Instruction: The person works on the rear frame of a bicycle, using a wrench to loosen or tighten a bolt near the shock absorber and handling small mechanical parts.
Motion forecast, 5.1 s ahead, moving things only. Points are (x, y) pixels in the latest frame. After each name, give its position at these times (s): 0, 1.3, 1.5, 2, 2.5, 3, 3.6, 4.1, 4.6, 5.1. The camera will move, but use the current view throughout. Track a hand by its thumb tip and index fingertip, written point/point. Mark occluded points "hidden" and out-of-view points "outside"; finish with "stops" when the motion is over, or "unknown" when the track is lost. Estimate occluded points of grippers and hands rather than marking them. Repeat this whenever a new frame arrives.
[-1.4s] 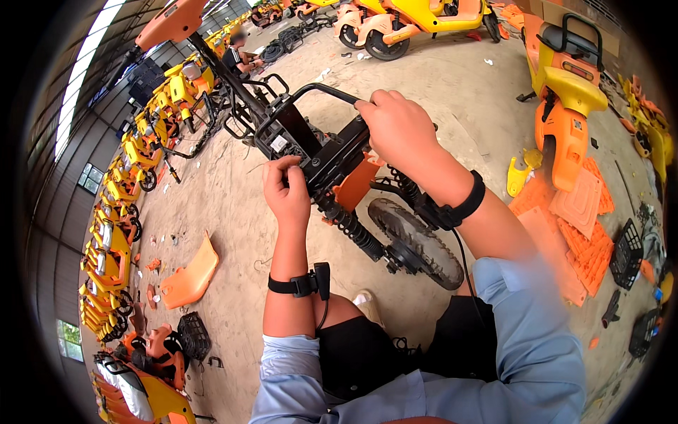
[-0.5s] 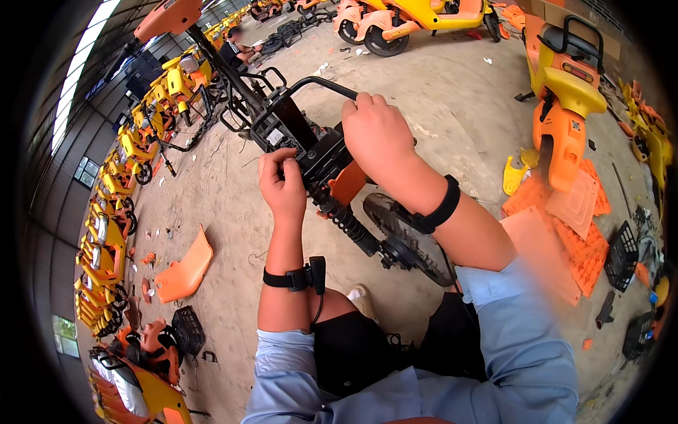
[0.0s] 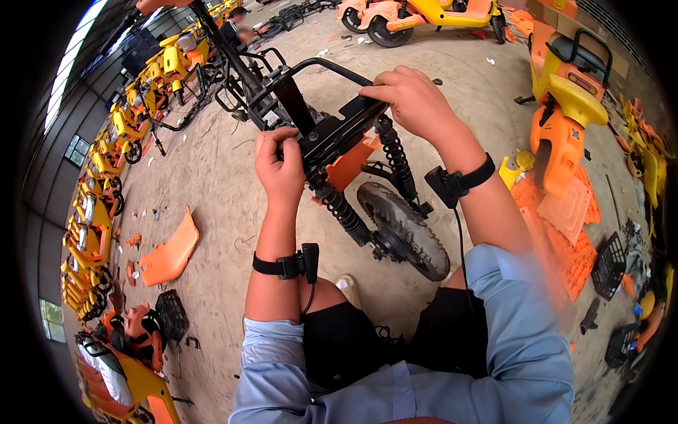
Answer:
black L-shaped wrench: (435, 82) (428, 68) (429, 74) (416, 128) (431, 72) (416, 131) (436, 87) (434, 81) (433, 77) (433, 73)
right hand: (390, 99)/(368, 92) (387, 94)/(365, 90) (386, 95)/(364, 93) (366, 111)/(368, 104) (388, 98)/(365, 94) (369, 115)/(367, 101) (391, 99)/(366, 91) (388, 100)/(370, 96) (363, 92)/(353, 81) (388, 89)/(366, 86)

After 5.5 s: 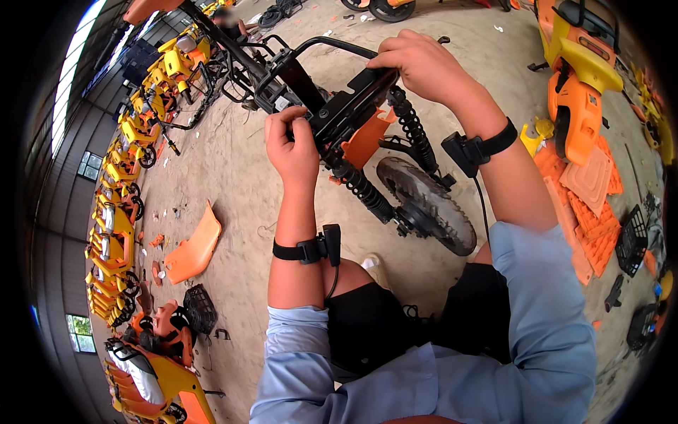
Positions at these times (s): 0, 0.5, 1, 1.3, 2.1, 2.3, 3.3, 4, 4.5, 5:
black L-shaped wrench: (440, 41) (432, 82) (442, 43) (421, 98) (445, 46) (445, 57) (435, 34) (437, 77) (441, 38) (432, 82)
right hand: (397, 65)/(375, 65) (362, 70)/(356, 61) (398, 64)/(374, 62) (377, 94)/(377, 84) (400, 65)/(373, 62) (394, 72)/(374, 68) (393, 69)/(378, 66) (361, 69)/(361, 62) (401, 60)/(373, 61) (361, 81)/(362, 71)

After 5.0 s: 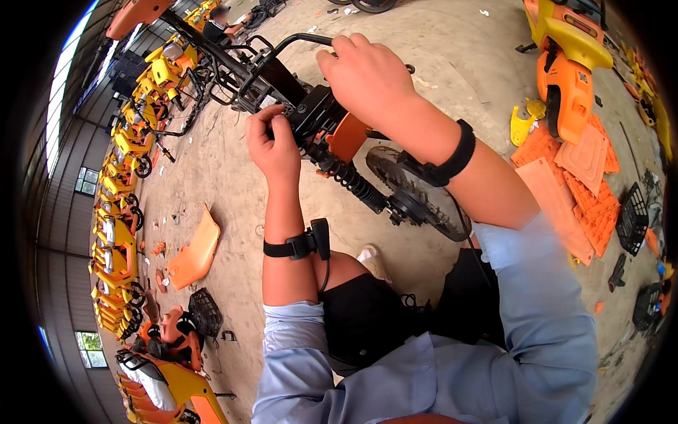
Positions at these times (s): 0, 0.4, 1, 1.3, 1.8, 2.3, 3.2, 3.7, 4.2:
black L-shaped wrench: (409, 69) (418, 33) (417, 77) (427, 59) (415, 25) (401, 87) (411, 26) (411, 77) (416, 29)
right hand: (337, 74)/(338, 65) (373, 55)/(347, 54) (359, 81)/(354, 69) (350, 63)/(349, 59) (372, 52)/(349, 54) (345, 80)/(351, 73) (373, 60)/(354, 58) (345, 74)/(348, 68) (370, 57)/(353, 56)

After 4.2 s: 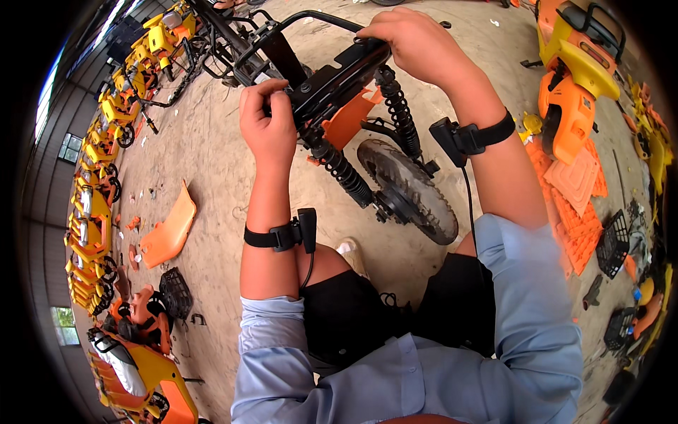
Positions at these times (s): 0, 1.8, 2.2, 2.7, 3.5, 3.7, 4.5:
black L-shaped wrench: (444, 24) (415, 80) (426, 56) (442, 19) (446, 19) (440, 22) (447, 24)
right hand: (389, 43)/(370, 39) (364, 65)/(366, 60) (391, 16)/(364, 2) (390, 37)/(368, 36) (392, 41)/(370, 36) (387, 42)/(366, 40) (392, 41)/(366, 35)

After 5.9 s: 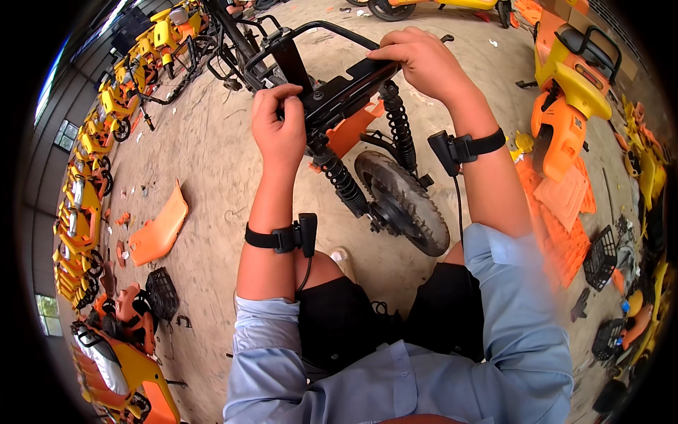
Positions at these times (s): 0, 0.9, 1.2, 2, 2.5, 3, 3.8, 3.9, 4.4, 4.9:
black L-shaped wrench: (444, 39) (451, 51) (451, 47) (456, 51) (450, 78) hidden hidden hidden (446, 42) (453, 62)
right hand: (397, 55)/(373, 52) (406, 57)/(375, 52) (399, 58)/(374, 52) (404, 56)/(375, 48) (388, 71)/(373, 58) (410, 48)/(376, 33) (405, 53)/(372, 52) (404, 54)/(372, 54) (401, 59)/(373, 56) (398, 69)/(376, 54)

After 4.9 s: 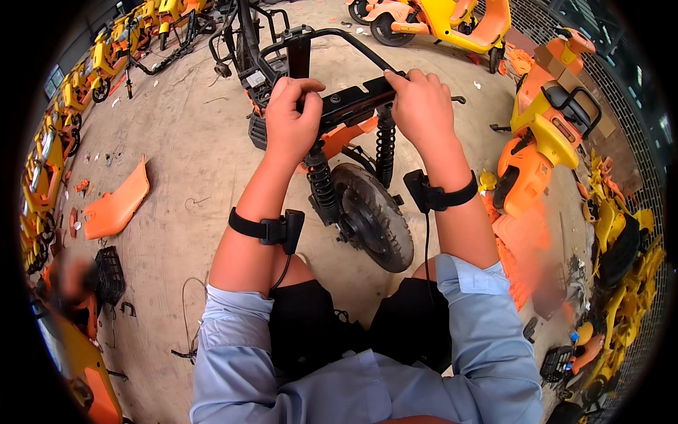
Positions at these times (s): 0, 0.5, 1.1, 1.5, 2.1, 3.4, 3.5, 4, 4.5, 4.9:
black L-shaped wrench: (456, 100) hidden hidden hidden hidden (455, 117) (450, 114) (446, 74) (616, 210) (582, 254)
left hand: (314, 94)/(320, 88) (312, 94)/(320, 87) (316, 93)/(322, 88) (337, 96)/(333, 88) (338, 99)/(332, 97) (333, 99)/(330, 99) (331, 97)/(328, 97) (322, 94)/(324, 89) (310, 90)/(313, 87) (311, 94)/(312, 92)
right hand: (406, 94)/(390, 76) (421, 87)/(403, 74) (422, 88)/(400, 73) (406, 85)/(411, 80) (405, 82)/(428, 92) (396, 81)/(412, 98) (394, 81)/(408, 96) (445, 74)/(446, 97) (639, 211)/(627, 139) (577, 333)/(573, 284)

